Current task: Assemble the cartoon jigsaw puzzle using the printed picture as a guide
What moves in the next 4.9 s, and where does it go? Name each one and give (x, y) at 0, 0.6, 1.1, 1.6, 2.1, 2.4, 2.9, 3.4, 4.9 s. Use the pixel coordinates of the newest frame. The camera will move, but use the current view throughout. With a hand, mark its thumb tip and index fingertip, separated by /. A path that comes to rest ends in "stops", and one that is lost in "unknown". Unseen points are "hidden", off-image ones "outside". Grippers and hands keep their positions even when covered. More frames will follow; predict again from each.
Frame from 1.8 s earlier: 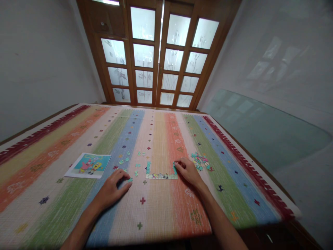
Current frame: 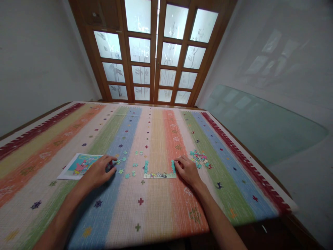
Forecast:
turquoise puzzle piece: (125, 153) (125, 153) (125, 152) (130, 152) (147, 157) stops
turquoise puzzle piece: (136, 153) (136, 153) (136, 153) (136, 153) hidden hidden hidden (139, 153) (164, 169)
left hand: (116, 167)/(117, 163) (113, 162)/(114, 162) (125, 154)/(124, 154) (131, 151)/(129, 153) (147, 157)/(147, 158) (147, 157)/(147, 159) (147, 159)/(146, 160) (140, 152)/(142, 154) (129, 183)/(129, 184)
right hand: (176, 161)/(174, 164) (176, 162)/(174, 165) (176, 162)/(174, 165) (176, 162)/(173, 165) (176, 162)/(174, 165) (176, 162)/(174, 165) (176, 162)/(175, 165) (179, 161)/(177, 164) (165, 167)/(164, 170)

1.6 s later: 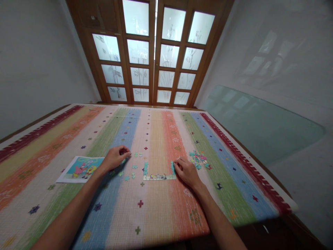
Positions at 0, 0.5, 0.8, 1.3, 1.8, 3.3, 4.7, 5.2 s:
turquoise puzzle piece: (129, 153) (146, 158) (147, 159) (146, 161) stops
turquoise puzzle piece: (135, 156) hidden hidden hidden (139, 154) (164, 171) (173, 158) (172, 159)
left hand: (130, 153)/(129, 154) (147, 158)/(146, 160) (146, 159)/(147, 161) (147, 160)/(146, 161) (139, 154)/(142, 155) (129, 185)/(129, 186) (146, 173)/(147, 170) (146, 174)/(148, 170)
right hand: (175, 163)/(173, 167) (176, 163)/(174, 166) (176, 163)/(174, 166) (176, 163)/(174, 166) (178, 162)/(177, 165) (165, 169)/(163, 172) (174, 157)/(173, 158) (172, 160)/(171, 159)

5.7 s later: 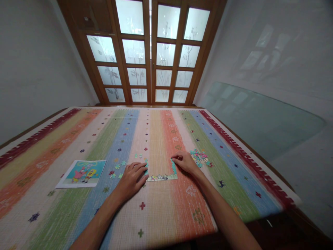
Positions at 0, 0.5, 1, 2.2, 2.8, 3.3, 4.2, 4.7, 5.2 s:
left hand: (146, 176)/(148, 171) (146, 176)/(148, 171) (145, 176)/(147, 171) (143, 177)/(146, 170) (113, 168)/(118, 163) (113, 178)/(118, 168) (118, 169)/(116, 169) (119, 170)/(118, 168) (118, 177)/(123, 172)
right hand: (173, 159)/(171, 160) (174, 166)/(171, 160) (174, 173)/(171, 164) (174, 171)/(170, 166) (175, 168)/(172, 166) stops

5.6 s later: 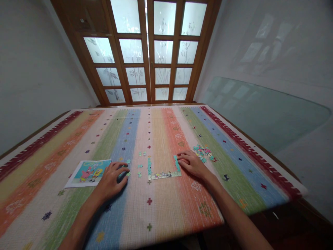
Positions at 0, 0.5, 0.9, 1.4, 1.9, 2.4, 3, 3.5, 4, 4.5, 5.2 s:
light green puzzle piece: (139, 175) (139, 175) (140, 174) (144, 167) (149, 160) (153, 156) (160, 153) hidden hidden hidden hidden
light green puzzle piece: hidden hidden hidden hidden hidden hidden hidden (124, 166) (124, 165) (138, 161) (149, 158)
left hand: (125, 176)/(129, 173) (134, 174)/(134, 172) (139, 175)/(139, 174) (143, 167)/(145, 167) (146, 159)/(148, 158) (140, 151)/(142, 150) (140, 157)/(140, 155) (123, 156)/(127, 153) (124, 167)/(123, 167) (137, 160)/(138, 162) (147, 161)/(149, 160)
right hand: (179, 160)/(177, 162) (171, 161)/(168, 163) (162, 164)/(159, 165) (153, 167)/(149, 166) (150, 160)/(148, 160) (155, 155)/(152, 155) (164, 151)/(161, 153) (163, 152)/(161, 151) (161, 151)/(160, 151) (151, 158)/(150, 158) (152, 159)/(150, 158)

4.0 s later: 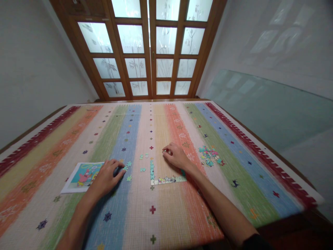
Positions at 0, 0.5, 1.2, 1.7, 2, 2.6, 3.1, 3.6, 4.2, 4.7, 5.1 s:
light green puzzle piece: (125, 168) (140, 165) (152, 161) (154, 162) (154, 161) (155, 160) (155, 158) (158, 160) (162, 162) (163, 161) (158, 160)
light green puzzle piece: (141, 157) (141, 157) hidden hidden hidden (141, 157) (145, 157) (153, 159) (154, 162) stops
left hand: (125, 170)/(124, 169) (139, 165)/(140, 166) (150, 164)/(151, 163) (150, 167)/(151, 165) (146, 162)/(146, 157) (141, 159)/(142, 157) (143, 159)/(146, 158) (150, 161)/(153, 159) (152, 166)/(155, 164) stops
right hand: (165, 153)/(163, 153) (154, 161)/(153, 161) (155, 161)/(153, 161) (155, 161)/(155, 163) (155, 161)/(155, 163) (157, 163)/(154, 162) (156, 162)/(153, 159) (157, 159)/(153, 159) (168, 162)/(161, 161) (165, 163)/(162, 161) (160, 161)/(158, 161)

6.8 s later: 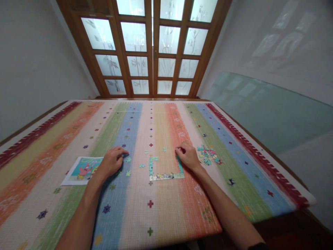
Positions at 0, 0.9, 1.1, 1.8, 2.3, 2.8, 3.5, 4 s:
light green puzzle piece: (128, 174) (128, 173) (128, 173) (155, 160) (158, 159) stops
left hand: (120, 158)/(127, 156) (129, 176)/(127, 173) (128, 176)/(126, 174) (154, 159)/(152, 158) (154, 160)/(154, 158) (140, 156)/(143, 151) (151, 163)/(153, 160) (152, 162)/(154, 160)
right hand: (178, 150)/(176, 151) (176, 151)/(174, 152) (175, 151)/(173, 153) (156, 162)/(156, 164) (158, 156)/(161, 160) (163, 160)/(164, 162) (161, 160)/(160, 160) (162, 160)/(161, 159)

